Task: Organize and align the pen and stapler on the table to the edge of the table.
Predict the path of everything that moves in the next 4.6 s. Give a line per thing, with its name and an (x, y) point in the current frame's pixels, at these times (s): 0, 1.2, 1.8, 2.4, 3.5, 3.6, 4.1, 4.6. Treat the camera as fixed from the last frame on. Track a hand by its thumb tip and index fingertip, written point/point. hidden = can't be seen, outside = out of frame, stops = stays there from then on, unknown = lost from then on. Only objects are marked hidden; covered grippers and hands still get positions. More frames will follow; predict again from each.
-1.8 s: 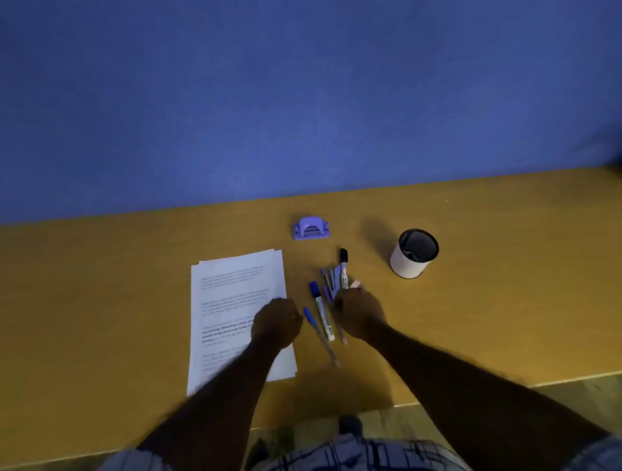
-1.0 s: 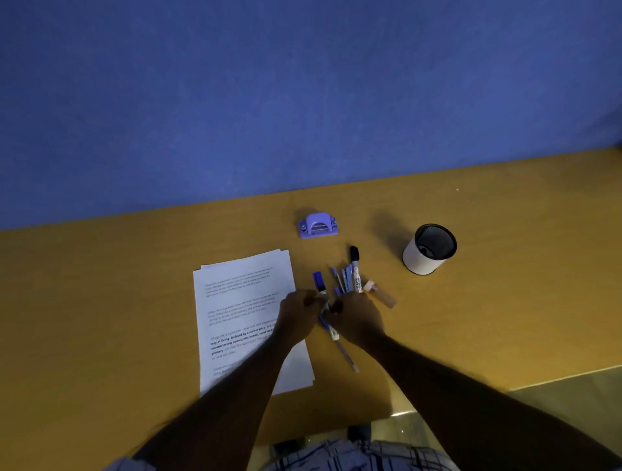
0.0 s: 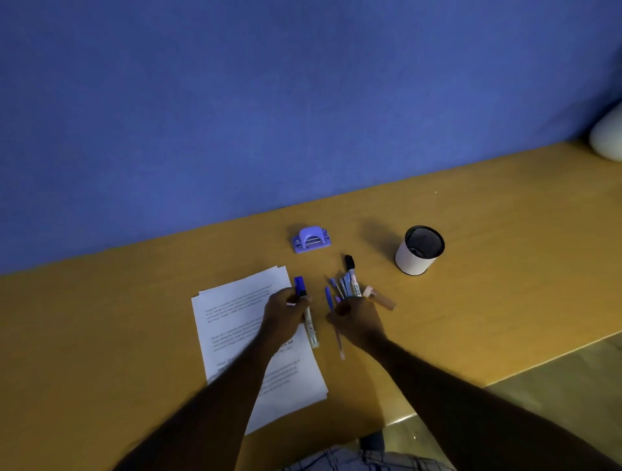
blue-capped white marker: (307, 312) (367, 213) (372, 210) stops
blue-capped ballpoint pen: (334, 322) (373, 218) (385, 207) (380, 211) stops
left hand: (309, 295)/(308, 299) (366, 203)/(364, 206) (375, 200)/(368, 207) (373, 201)/(366, 204) (329, 271)/(328, 279) (328, 277)/(325, 287) (339, 277)/(332, 285) (331, 276)/(330, 289)
right hand: (328, 316)/(333, 316) (366, 210)/(367, 208) (379, 204)/(383, 207) (380, 204)/(379, 206) (358, 245)/(362, 245) (356, 257)/(364, 258) (350, 271)/(358, 267) (348, 267)/(360, 264)

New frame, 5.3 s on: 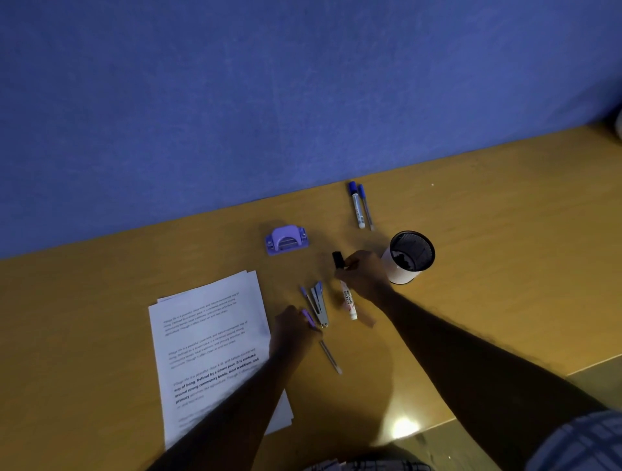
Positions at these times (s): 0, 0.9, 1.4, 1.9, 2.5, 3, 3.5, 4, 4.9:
black-capped white marker: (345, 286) (366, 213) (392, 192) (382, 203) stops
purple-capped ballpoint pen: (322, 341) (357, 203) (384, 191) (375, 205) stops
small blue metal stapler: (317, 304) (317, 304) (317, 304) (317, 304) (317, 304) (317, 304) (317, 304) (320, 302) (340, 221)
small clear pink-capped tube: (363, 314) (363, 314) (363, 314) (363, 314) (363, 314) (363, 314) (363, 314) (351, 305) (361, 222)
left hand: (324, 334)/(309, 322) (358, 199)/(352, 193) (363, 188)/(363, 189) (359, 203)/(358, 212) (361, 203)/(358, 208) (356, 202)/(350, 204) (327, 235)/(321, 233) (334, 296)/(296, 275) (344, 228)/(326, 211)
right hand: (336, 274)/(344, 268) (360, 197)/(360, 206) (382, 185)/(388, 187) (377, 195)/(378, 194) (375, 192)/(381, 190) (380, 179)/(389, 186) (359, 195)/(362, 195) (347, 314)/(357, 286) (349, 225)/(352, 228)

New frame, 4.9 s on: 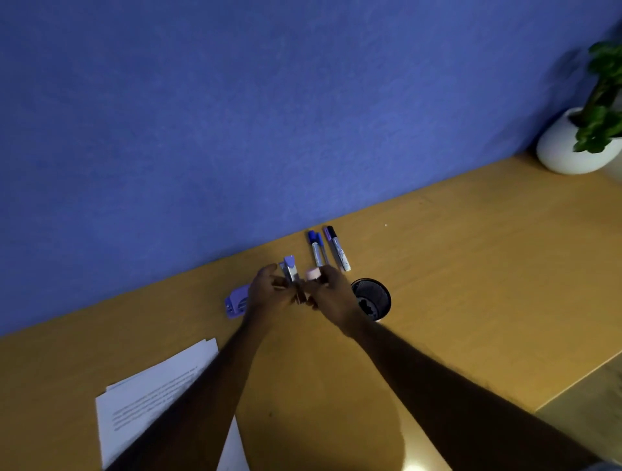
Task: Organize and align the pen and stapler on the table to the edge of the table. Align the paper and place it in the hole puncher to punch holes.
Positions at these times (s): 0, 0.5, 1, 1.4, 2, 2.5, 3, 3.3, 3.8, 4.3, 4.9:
small blue metal stapler: (294, 278) (336, 237) (344, 231) stops
small clear pink-capped tube: (314, 278) (352, 227) (350, 225) (356, 223) (354, 253) (354, 257) stops
stack of printed paper: (163, 408) (163, 408) (163, 408) (163, 408) (163, 408) (163, 408) (163, 408) (163, 408) (163, 408) (163, 408) (215, 419)
left hand: (299, 284)/(281, 268) (339, 247)/(327, 235) (318, 252)/(312, 243) (313, 251)/(307, 243) (316, 264)/(308, 256) (317, 266)/(310, 258) (314, 269)/(304, 258) (307, 267)/(298, 256) (265, 305)/(257, 288) (193, 384)/(180, 359) (117, 463)/(97, 467)
right hand: (301, 283)/(305, 285) (335, 235)/(348, 238) (341, 225)/(350, 228) (343, 228)/(356, 217) (351, 251)/(358, 252) (348, 259)/(359, 256) (358, 267)/(363, 251) (358, 254)/(362, 238) (328, 270)/(332, 249) (273, 339)/(276, 312) (212, 425)/(235, 391)

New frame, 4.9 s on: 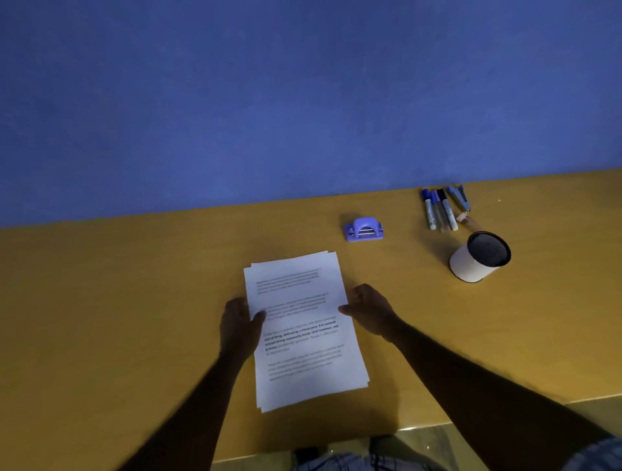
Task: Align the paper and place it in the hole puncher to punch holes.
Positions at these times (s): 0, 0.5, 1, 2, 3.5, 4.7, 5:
stack of printed paper: (304, 326) (294, 325) (293, 322) (328, 300) (337, 316) (371, 276) (381, 259)
left hand: (265, 313)/(247, 313) (264, 309)/(249, 302) (264, 310)/(249, 301) (258, 334)/(261, 336) (285, 353)/(287, 336) (310, 287)/(301, 273) (318, 266)/(310, 253)
right hand: (338, 308)/(353, 294) (333, 302)/(348, 288) (334, 301)/(334, 298) (364, 300)/(362, 294) (380, 289)/(389, 285) (417, 280)/(415, 289) (422, 269)/(421, 277)

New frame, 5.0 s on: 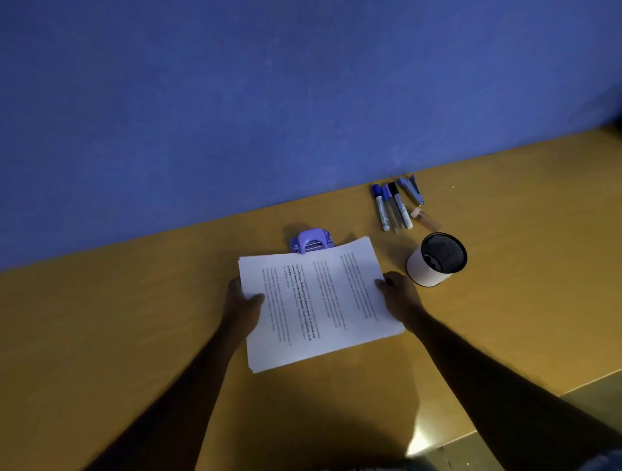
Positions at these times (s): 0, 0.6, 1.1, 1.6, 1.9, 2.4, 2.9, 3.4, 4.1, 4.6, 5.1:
right hand: (378, 280)/(378, 290) (379, 271)/(374, 275) (371, 265)/(370, 270) (376, 262)/(378, 259) (374, 259)/(380, 254) (327, 236)/(325, 225) (311, 235)/(311, 236) (310, 237)/(315, 238) (298, 241)/(307, 233) (301, 242)/(309, 229) (309, 238)/(319, 207)

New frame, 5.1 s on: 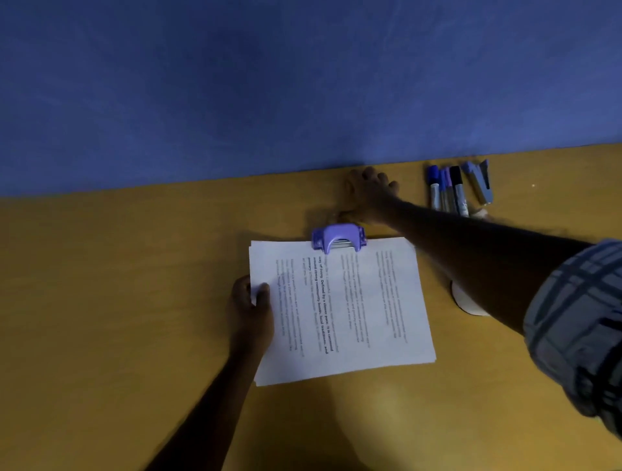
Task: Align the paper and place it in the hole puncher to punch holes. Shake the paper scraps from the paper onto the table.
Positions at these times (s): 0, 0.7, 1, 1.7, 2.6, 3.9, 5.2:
stack of printed paper: (339, 307) (342, 307) (341, 307) (342, 318) (335, 343) (394, 297) (368, 293)
left hand: (262, 284)/(256, 278) (263, 284)/(259, 279) (264, 283)/(260, 280) (264, 296)/(259, 289) (257, 327)/(257, 318) (321, 304)/(324, 279) (312, 329)/(296, 276)
right hand: (335, 222)/(353, 182) (328, 230)/(336, 231) (327, 231)/(337, 236) (325, 228)/(330, 233) (402, 374)/(399, 420) (436, 337)/(439, 292) (418, 361)/(425, 314)

